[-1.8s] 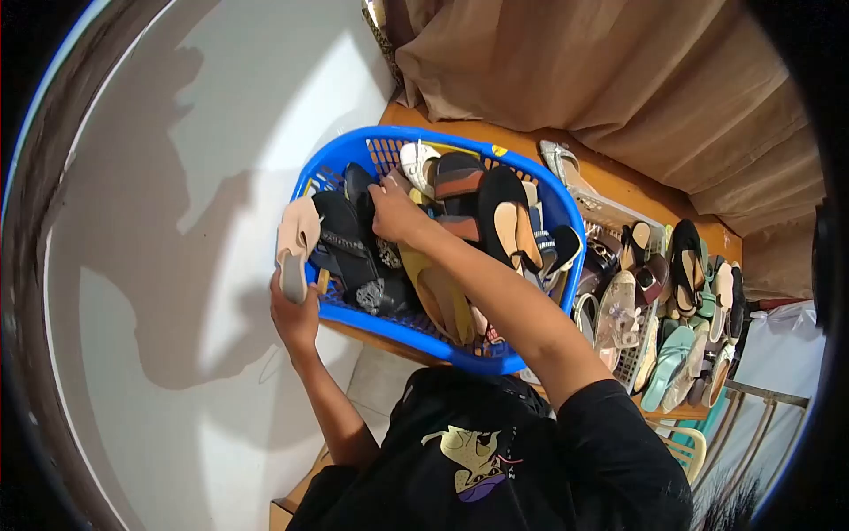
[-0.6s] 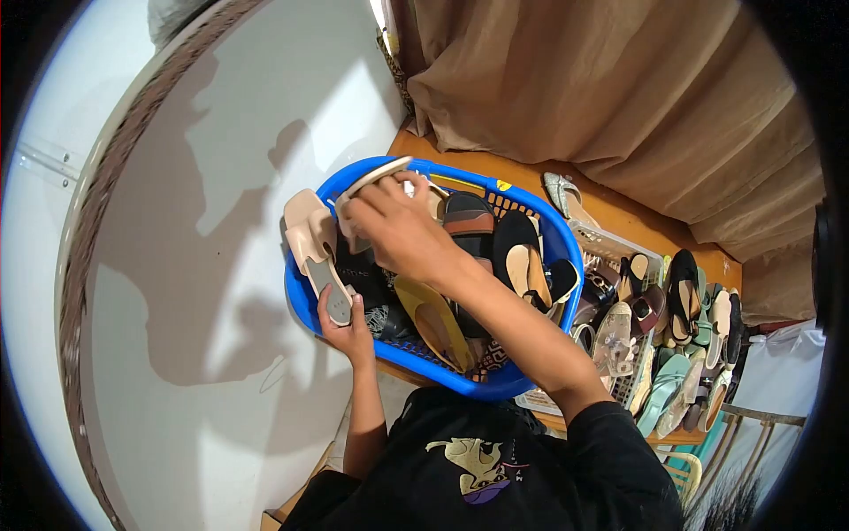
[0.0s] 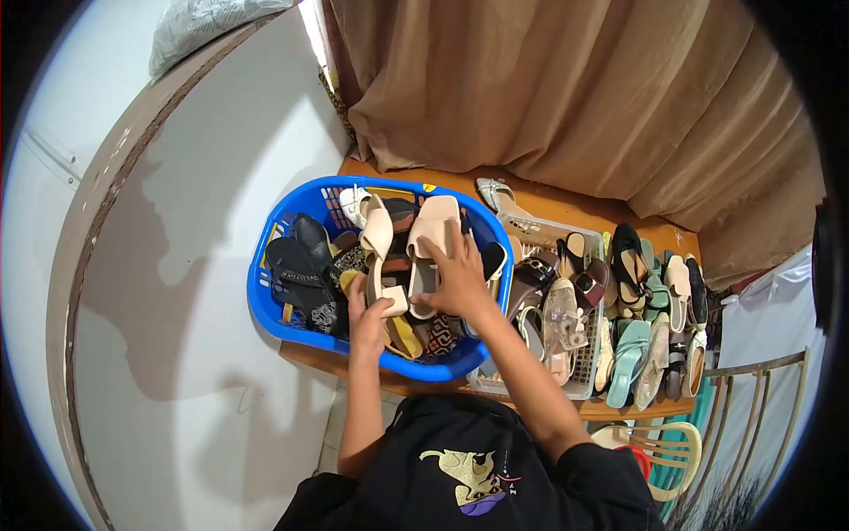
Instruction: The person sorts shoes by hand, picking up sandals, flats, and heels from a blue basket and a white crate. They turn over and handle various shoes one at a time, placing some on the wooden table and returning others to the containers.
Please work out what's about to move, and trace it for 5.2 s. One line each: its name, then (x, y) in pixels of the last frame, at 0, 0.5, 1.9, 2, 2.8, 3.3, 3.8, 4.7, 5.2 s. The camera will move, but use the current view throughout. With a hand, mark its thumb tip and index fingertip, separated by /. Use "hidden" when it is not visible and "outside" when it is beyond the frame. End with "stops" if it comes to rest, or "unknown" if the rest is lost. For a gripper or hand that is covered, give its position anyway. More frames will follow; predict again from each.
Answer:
beige block-heel mule: (379, 256) (405, 283) (517, 328) (530, 330) (576, 370) (601, 386) (623, 396) (695, 343) (701, 297)
beige block-heel mule: (431, 250) (453, 257) (546, 357) (554, 360) (604, 365) (624, 377) (634, 403) (700, 357) (706, 309)
left hand: (391, 301)/(371, 272) (408, 323)/(420, 296) (495, 344)/(536, 352) (521, 338)/(565, 348) (564, 379)/(561, 351) (596, 390)/(591, 357) (627, 397)/(622, 371) (699, 327)/(690, 318) (703, 293)/(689, 268)
right hand: (422, 304)/(425, 252) (445, 290)/(465, 264) (560, 337)/(555, 322) (565, 339)/(563, 322) (623, 373)/(620, 333) (615, 396)/(645, 354) (618, 424)/(646, 387) (690, 370)/(704, 347) (704, 318)/(708, 302)

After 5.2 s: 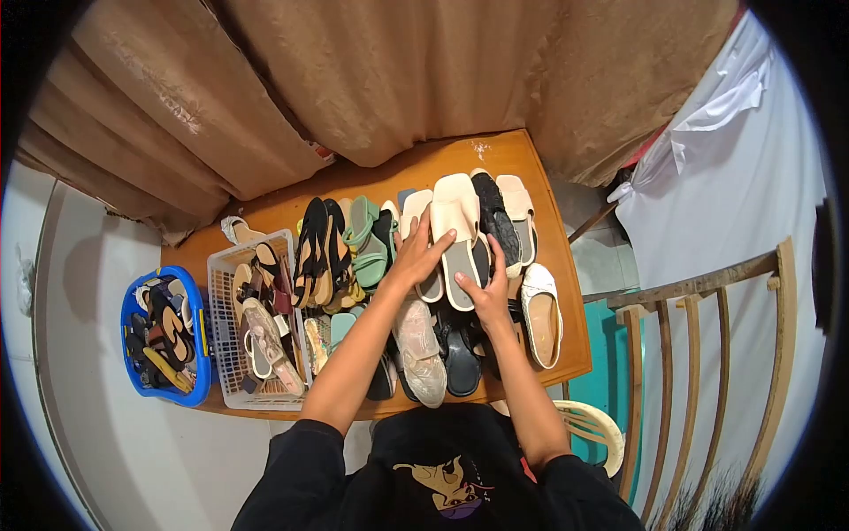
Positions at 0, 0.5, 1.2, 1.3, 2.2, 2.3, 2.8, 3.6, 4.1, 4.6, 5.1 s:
yellow flat: (165, 369) (165, 369) (165, 369) (165, 369) (165, 369) (165, 369) (165, 369) (141, 367) (149, 360) stops
left hand: (454, 233)/(428, 202) (455, 241)/(429, 212) (458, 246)/(426, 217) (453, 250)/(428, 220) (266, 396)/(263, 387) (245, 401)/(241, 392) (169, 382)/(166, 376) (164, 373)/(141, 355) (173, 370)/(160, 355) (177, 369)/(166, 356) (177, 369)/(167, 358)
right hand: (458, 275)/(485, 238) (464, 264)/(475, 243) (472, 248)/(477, 237) (472, 249)/(479, 238) (295, 408)/(285, 390) (273, 406)/(262, 389) (188, 392)/(181, 379) (166, 351)/(154, 341) (169, 349)/(155, 338) (170, 351)/(160, 340) (165, 347)/(154, 337)

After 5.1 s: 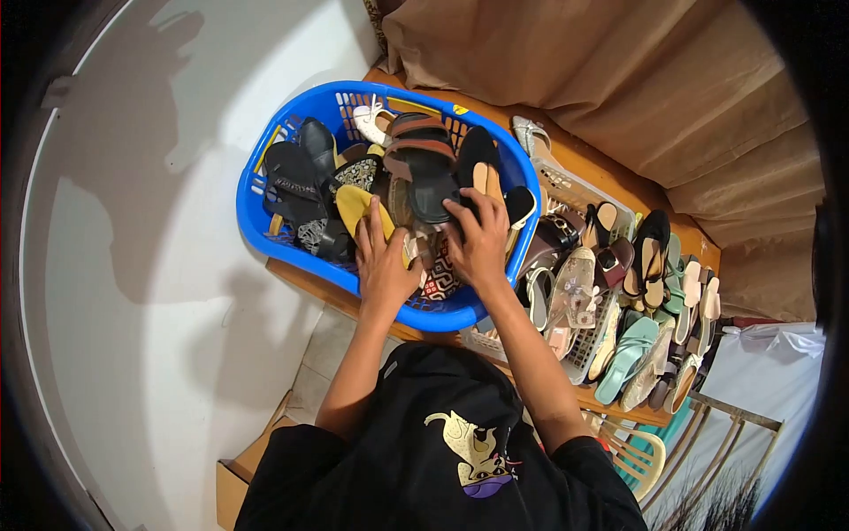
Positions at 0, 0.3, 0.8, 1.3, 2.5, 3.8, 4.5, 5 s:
black sandals with brown straps: (424, 166) (431, 169) (416, 174) (415, 172) (397, 141) stops
yellow flat: (367, 220) (367, 224) (370, 242) (358, 226) (358, 226) hidden hidden hidden
black slingback flats with tan insoles: (482, 173) (482, 173) (477, 179) (481, 197) (439, 208) (326, 184) stops
blue denim slide sandal: hidden hidden hidden hidden (482, 193) (399, 200) (367, 212) (370, 226)
black-soled sandal with white straps: (519, 208) (519, 208) (519, 208) (519, 208) (519, 208) (514, 208) (504, 220) (504, 220)
geometric patterned flats: (442, 276) (442, 276) (442, 276) (442, 276) (442, 276) (442, 276) (420, 236) (431, 250)
left hand: (415, 260)/(403, 234) (413, 254)/(404, 239) (374, 242)/(373, 233) (433, 237)/(428, 217) (437, 245)/(430, 229) (453, 236)/(453, 216) (422, 236)/(418, 221) (442, 193)/(427, 183)
right hand: (449, 228)/(450, 204) (458, 225)/(464, 205) (452, 245)/(450, 212) (479, 246)/(498, 215) (463, 256)/(476, 236) (501, 225)/(506, 209) (442, 236)/(464, 216) (442, 228)/(459, 226)

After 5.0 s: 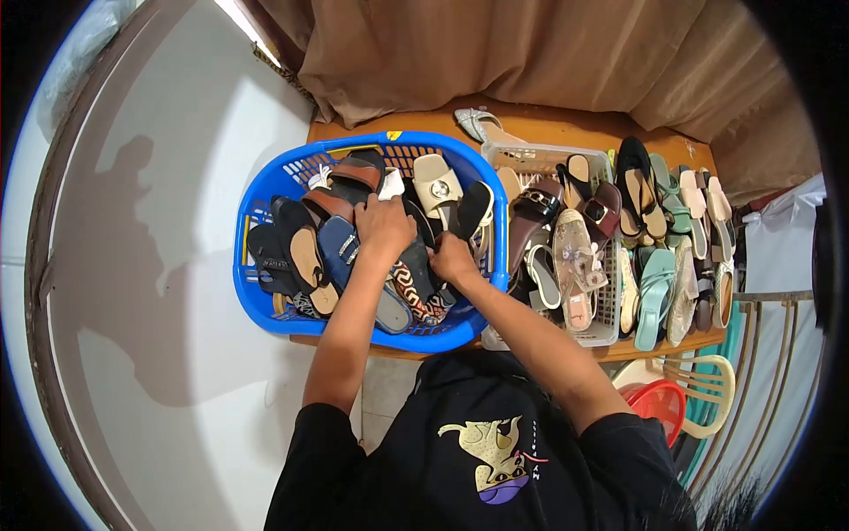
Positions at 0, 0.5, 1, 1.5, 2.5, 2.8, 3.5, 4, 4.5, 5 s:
black pointed slingback flats: (417, 220) (406, 226) (418, 226) (413, 217) (405, 273) (498, 322) (605, 294) stops
black pointed slingback flats: (434, 247) (421, 238) (436, 241) (426, 244) (486, 267) (533, 297) (581, 281) (575, 281) (581, 282) (580, 273)
left hand: (409, 218)/(392, 215) (397, 228)/(387, 233) (420, 200)/(385, 179) (411, 200)/(402, 192) (343, 235)/(369, 219) (497, 313)/(483, 264) (575, 279)/(566, 247) (573, 298)/(563, 274) (570, 295)/(566, 280) (581, 296)/(579, 270)
right hand: (424, 249)/(440, 240) (415, 253)/(425, 243) (429, 250)/(439, 247) (431, 275)/(443, 247) (511, 246)/(507, 236) (537, 299)/(530, 293) (618, 298)/(629, 282) (615, 299)/(621, 285) stops

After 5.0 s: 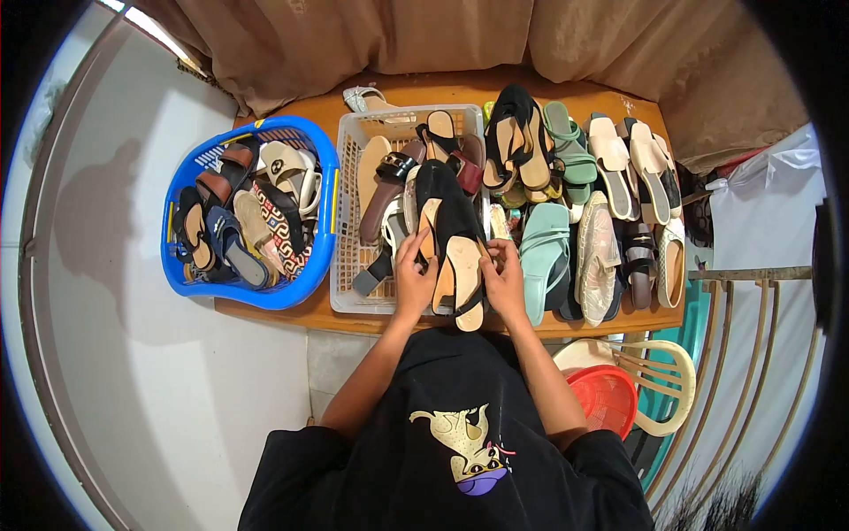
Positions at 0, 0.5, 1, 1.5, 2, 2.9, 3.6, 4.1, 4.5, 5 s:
black pointed slingback flats: (462, 259) (485, 256) (497, 248) (473, 227) (468, 228) (482, 310) (458, 278) (445, 265) (449, 270) (403, 241)
black pointed slingback flats: (431, 232) (442, 239) (452, 235) (441, 251) (447, 260) (447, 246) (437, 249) (429, 262) (432, 268) (439, 260)
left hand: (435, 258)/(428, 230) (442, 261)/(436, 237) (440, 232)/(426, 217) (428, 242)/(414, 231) (433, 239)/(432, 214) (439, 234)/(435, 219) (424, 213)/(412, 180) (399, 189)/(430, 184) (401, 202)/(434, 196) (327, 175)/(359, 162)
right hand: (484, 259)/(490, 245) (492, 243)/(496, 240) (462, 263)/(523, 224) (470, 245)/(499, 202) (467, 256)/(490, 201) (462, 315)/(466, 278) (451, 302)/(471, 249) (448, 302)/(469, 259) (449, 299)/(471, 254) (440, 326)/(462, 252)

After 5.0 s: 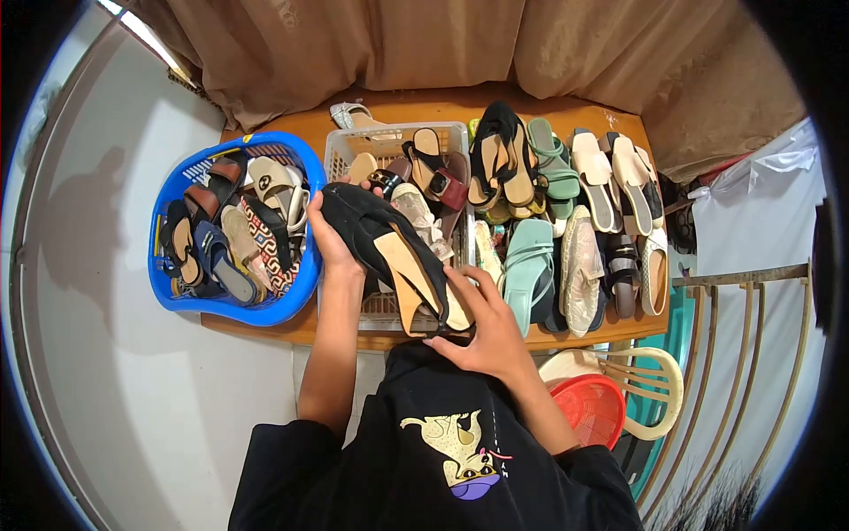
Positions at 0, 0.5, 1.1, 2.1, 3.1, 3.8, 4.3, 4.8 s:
black pointed slingback flats: (391, 259) (406, 271) (421, 251) (513, 141) (521, 142) (525, 147) (515, 153) (513, 154)
black pointed slingback flats: (427, 277) (439, 286) (448, 268) hidden hidden hidden hidden hidden
left hand: (316, 193)/(348, 180) (353, 200)/(387, 192) (415, 222)/(441, 214) (486, 138)/(490, 136) (507, 166)/(487, 137) (520, 168)/(510, 139) (511, 164)/(505, 136) (508, 164)/(501, 136)
right hand: (429, 341)/(449, 269) (431, 327)/(447, 284) (435, 311)/(454, 265) (530, 156)/(542, 141) (542, 156)/(549, 147) (530, 161)/(547, 149) (525, 153)/(543, 148) (511, 169)/(529, 148)

